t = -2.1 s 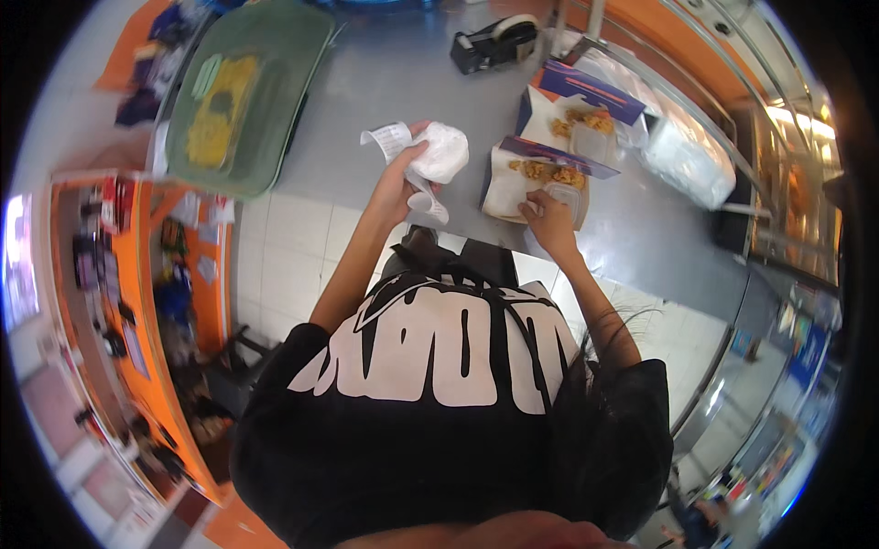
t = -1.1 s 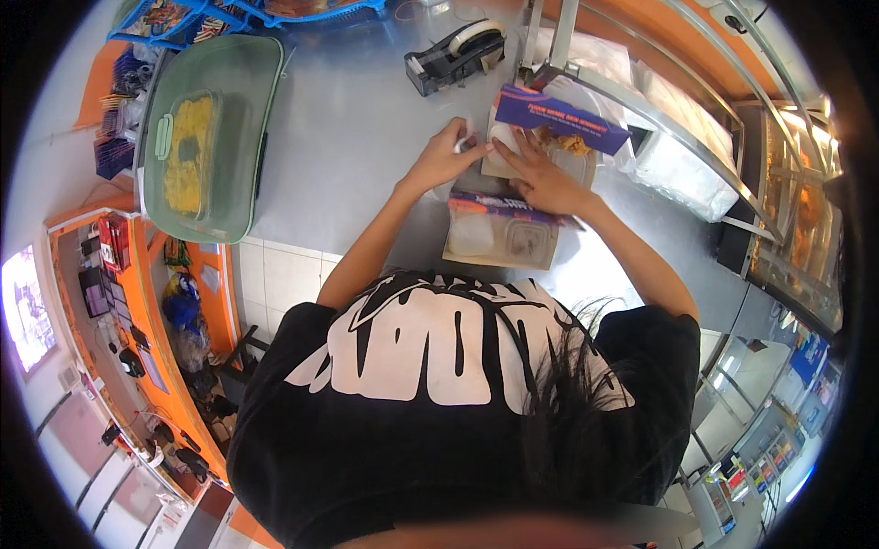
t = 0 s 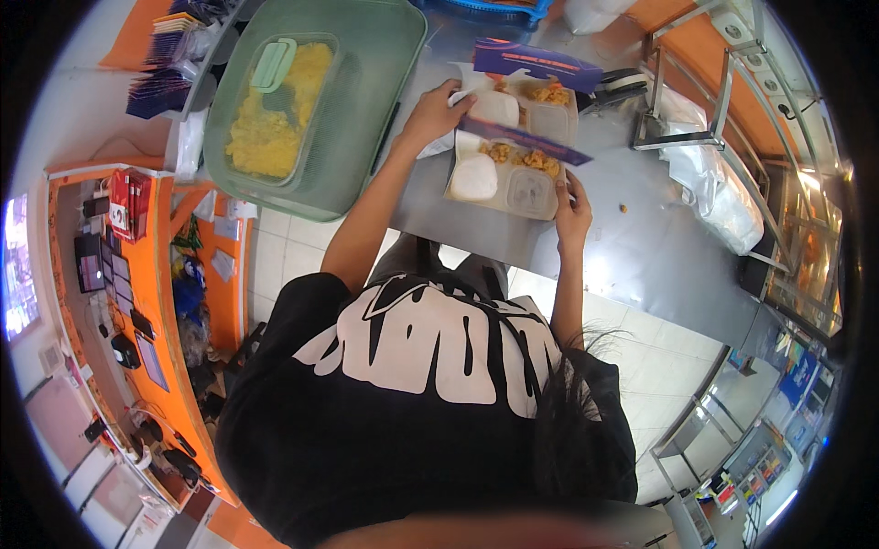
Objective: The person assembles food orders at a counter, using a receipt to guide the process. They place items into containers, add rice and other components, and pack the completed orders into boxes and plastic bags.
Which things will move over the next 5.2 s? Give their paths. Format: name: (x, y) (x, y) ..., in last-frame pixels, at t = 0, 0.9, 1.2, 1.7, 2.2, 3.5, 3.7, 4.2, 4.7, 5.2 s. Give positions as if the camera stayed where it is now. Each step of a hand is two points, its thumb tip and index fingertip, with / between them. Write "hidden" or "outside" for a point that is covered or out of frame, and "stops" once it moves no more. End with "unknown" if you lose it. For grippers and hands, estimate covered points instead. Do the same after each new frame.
long white paper receipt: (439, 135) (430, 147) (438, 160) (439, 166) (428, 151) (417, 121) (421, 119) (418, 121) (396, 129) (387, 128)
purple and orange takeaway box: (510, 170) (476, 171) stops
purple and orange takeaway box: (525, 96) (506, 89) stops
left hand: (472, 98)/(457, 89) (440, 68)/(478, 71) (441, 47)/(500, 64) (441, 37)/(514, 41) (427, 14)/outside (419, 90)/(449, 100) (421, 83)/(455, 97) (395, 72)/(452, 97) (385, 95)/(429, 116) (388, 108)/(415, 119)
right hand: (563, 186)/(569, 176) (431, 209)/(426, 188) (431, 227)/(428, 208) (424, 240)/(424, 225) (417, 245)/(416, 228) (415, 207)/(406, 202) (418, 204)/(411, 197) (415, 206)/(409, 199) (432, 209)/(427, 198) (485, 211)/(488, 192)

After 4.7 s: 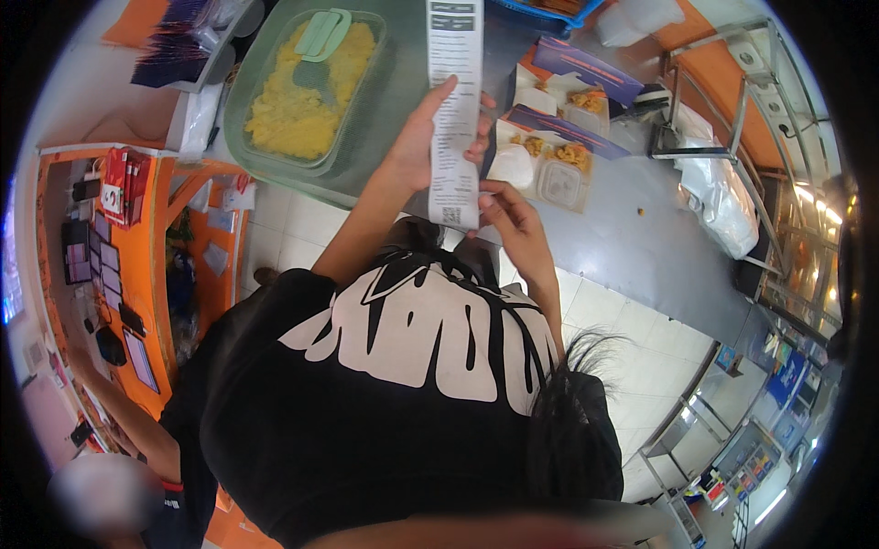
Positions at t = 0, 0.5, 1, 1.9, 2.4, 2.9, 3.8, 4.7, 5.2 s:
long white paper receipt: (455, 115) (442, 113) (449, 116) (502, 155) (525, 174) (558, 283) (507, 64) (634, 208) (618, 282)
purple and orange takeaway box: (545, 162) (545, 162) (545, 162) (551, 173) (550, 201) (592, 229) (584, 231) (604, 270) (631, 279)
purple and orange takeaway box: (569, 89) (569, 89) (569, 89) (569, 89) (569, 89) (569, 89) (567, 81) (657, 208) (685, 208)
white paper-wrapped rice portion: (512, 167) (512, 167) (512, 167) (518, 185) (531, 216) hidden hidden hidden hidden
white paper-wrapped rice portion: (536, 102) (536, 102) (536, 102) (536, 102) (536, 102) (536, 102) (538, 101) (632, 163) (682, 209)
small clear cup of brown condiment: (559, 184) (559, 184) (561, 184) (559, 198) (570, 205) hidden hidden hidden hidden
left hand: (449, 79)/(489, 106) (448, 93)/(471, 108) (470, 128)/(466, 129) (509, 196)/(490, 160) (520, 190)/(508, 169) (534, 275)/(558, 257) (520, 105)/(496, 77) (617, 215)/(626, 199) (592, 302)/(617, 267)
right hand: (483, 199)/(474, 188) (522, 206)/(524, 188) (549, 194)/(569, 176) (540, 204)/(580, 185) (560, 212)/(574, 198) (564, 255)/(573, 244) (588, 237)/(599, 234) (669, 231)/(680, 227) (626, 295)/(615, 288)

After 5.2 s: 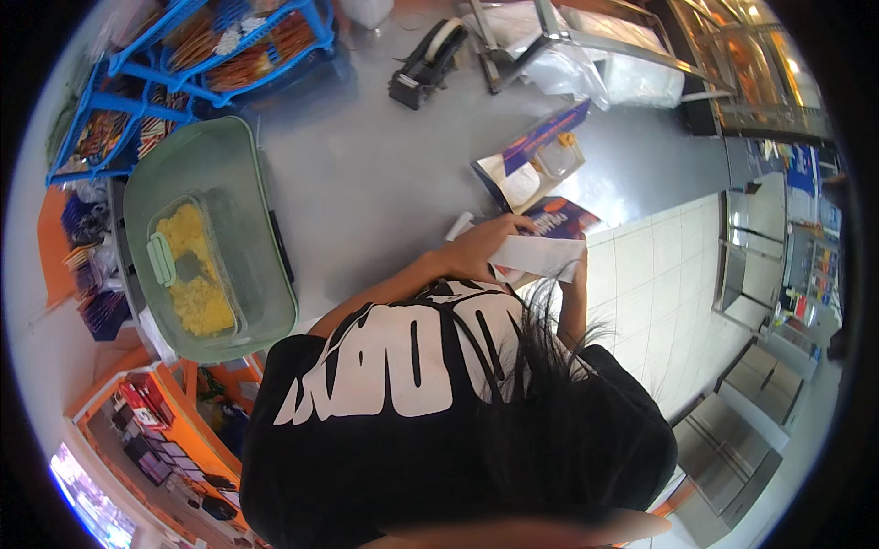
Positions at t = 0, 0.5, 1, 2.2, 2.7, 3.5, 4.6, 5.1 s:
long white paper receipt: (529, 255) (316, 184) (263, 142) (301, 188) (310, 190) (308, 243) (458, 271) (356, 230)
purple and orange takeaway box: (552, 231) (393, 201) (334, 159) (378, 198) stops
purple and orange takeaway box: (533, 162) (533, 162) (517, 141) (488, 168) stops
white paper-wrapped rice portion: hidden (371, 223) (319, 184) (360, 220) (367, 224) (365, 228) (442, 248) (439, 250)
white paper-wrapped rice portion: (519, 184) (519, 184) (488, 161) (466, 190) stops
small clear cup of brown condiment: hidden (418, 215) (357, 172) (402, 211) (395, 220) (495, 227) (554, 224) (405, 265)
small clear plastic lid: hidden (421, 208) (366, 161) (404, 200) (402, 205) (497, 220) (563, 219) (415, 248)
fried chicken pieces: hidden (410, 180) (352, 136) (394, 172) (382, 178) (378, 186) stops
left hand: (511, 293)/(520, 240) (343, 185)/(331, 178) (293, 155)/(283, 147) (341, 205)/(329, 192) (339, 213)/(326, 203) (381, 242)/(357, 200) (454, 274)/(457, 245) (390, 241)/(411, 227)
right hand: (576, 228)/(563, 226) (470, 218)/(475, 207) (544, 173)/(562, 163) (423, 211)/(428, 182) (396, 236)/(394, 186) (471, 238)/(513, 202) (555, 236)/(567, 200) (386, 277)/(396, 238)

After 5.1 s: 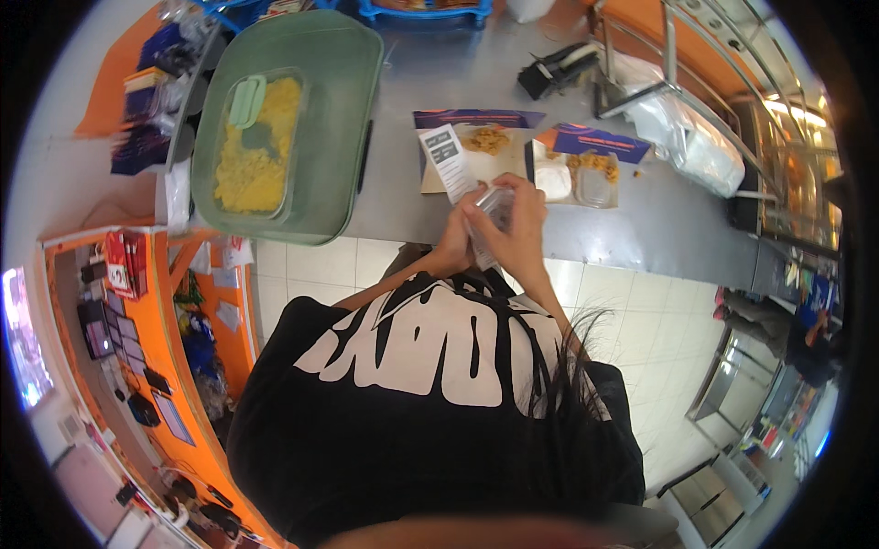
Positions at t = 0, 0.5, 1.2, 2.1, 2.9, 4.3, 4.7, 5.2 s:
long white paper receipt: (450, 167) (364, 205) (379, 169) (379, 147) (344, 132) (783, 279) (812, 247) (816, 247)
purple and orange takeaway box: (481, 148) (481, 148) (481, 148) (480, 139) (457, 101) (788, 348) (801, 332) (814, 315)
small clear cup of brown condiment: (492, 210) (388, 230) (400, 199) (396, 191) (401, 193) hidden hidden hidden
small clear plastic lid: (494, 207) (394, 229) (484, 215) (452, 214) (452, 214) hidden hidden hidden
fried chicken pieces: (485, 140) (485, 140) (485, 140) (489, 128) (480, 102) (782, 358) (794, 336) (808, 318)
sliding glass warmer door: hidden hidden hidden hidden hidden (812, 246) (809, 227) (811, 237)
left hand: (479, 189)/(499, 187) (397, 212)/(419, 205) (380, 179)/(412, 177) (379, 162)/(381, 160) (372, 103)/(372, 72) (797, 292)/(802, 288) (812, 260)/(814, 260) (816, 264)/(818, 264)
right hand: (467, 215)/(494, 182) (371, 233)/(378, 222) (459, 205)/(474, 203) (523, 157)/(540, 139) (505, 135)/(504, 124) (778, 365)/(778, 368) (791, 345)/(790, 341) (802, 327)/(804, 328)

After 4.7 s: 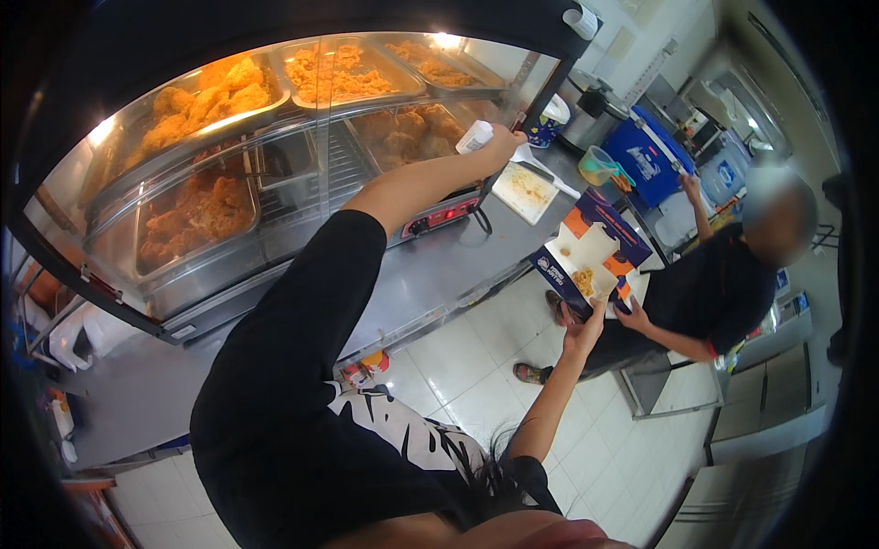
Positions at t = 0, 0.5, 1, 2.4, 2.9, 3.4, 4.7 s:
long white paper receipt: (475, 137) (471, 129) (364, 165) (404, 312) (378, 317) (349, 287) (330, 321)
purple and orange takeaway box: (593, 257) (584, 202) (562, 142) (471, 254) (446, 287) (493, 153) (451, 66)
fried chicken pieces: (584, 281) (576, 222) (570, 181) (452, 267) (406, 296) (458, 139) hidden
sliding glass warmer door: (426, 130) (422, 139) (348, 148) (288, 180) stops
left hand: (496, 150)/(507, 143) (503, 144)/(511, 137) (405, 176)/(417, 159) (428, 239)/(430, 227) (428, 250)/(453, 261) (383, 240)/(379, 222) (354, 283)/(357, 263)
right hand: (597, 298)/(597, 289) (582, 250)/(603, 236) (580, 182)/(603, 177) (531, 253)/(499, 246) (484, 320)/(445, 287) (536, 181)/(502, 149) (467, 27)/(448, 38)

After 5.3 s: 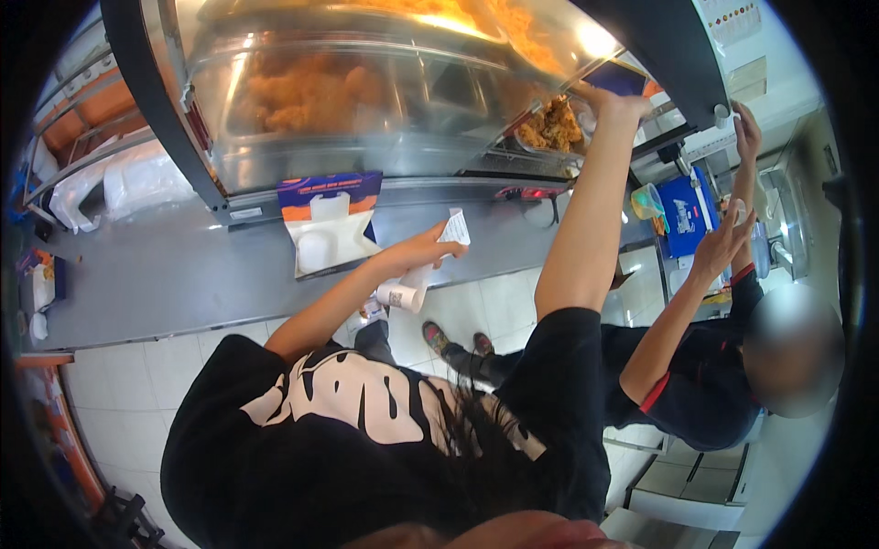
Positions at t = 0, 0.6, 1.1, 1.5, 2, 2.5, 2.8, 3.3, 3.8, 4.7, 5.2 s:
long white paper receipt: (419, 274) (411, 276) (404, 286) (399, 285) (260, 334) (147, 443) (95, 462) (32, 337) (37, 306) (39, 318) (43, 329)
purple and orange takeaway box: (618, 82) (607, 89) (624, 94) (606, 187) (301, 341) (104, 394) (48, 421) hidden (17, 262) stops
white paper-wrapped rice portion: (38, 325) (38, 325) (38, 325) (38, 325) (38, 325) (38, 325) (38, 325) hidden (32, 272) (24, 270) (24, 270)
left hand: (466, 252)/(464, 233) (455, 255)/(450, 237) (450, 264)/(445, 237) (445, 252)/(443, 224) (278, 350)/(261, 316) (111, 420)/(119, 416) (66, 446)/(71, 446) unknown
right hand: (653, 71)/(632, 41) (616, 38)/(607, 52) (613, 97)/(639, 95) (610, 220)/(593, 193) (359, 332)/(334, 333) (135, 364)/(135, 334) (58, 344)/(49, 326) (24, 301)/(19, 279) (38, 283)/(36, 257) (41, 328)/(44, 302) (43, 330)/(40, 301)

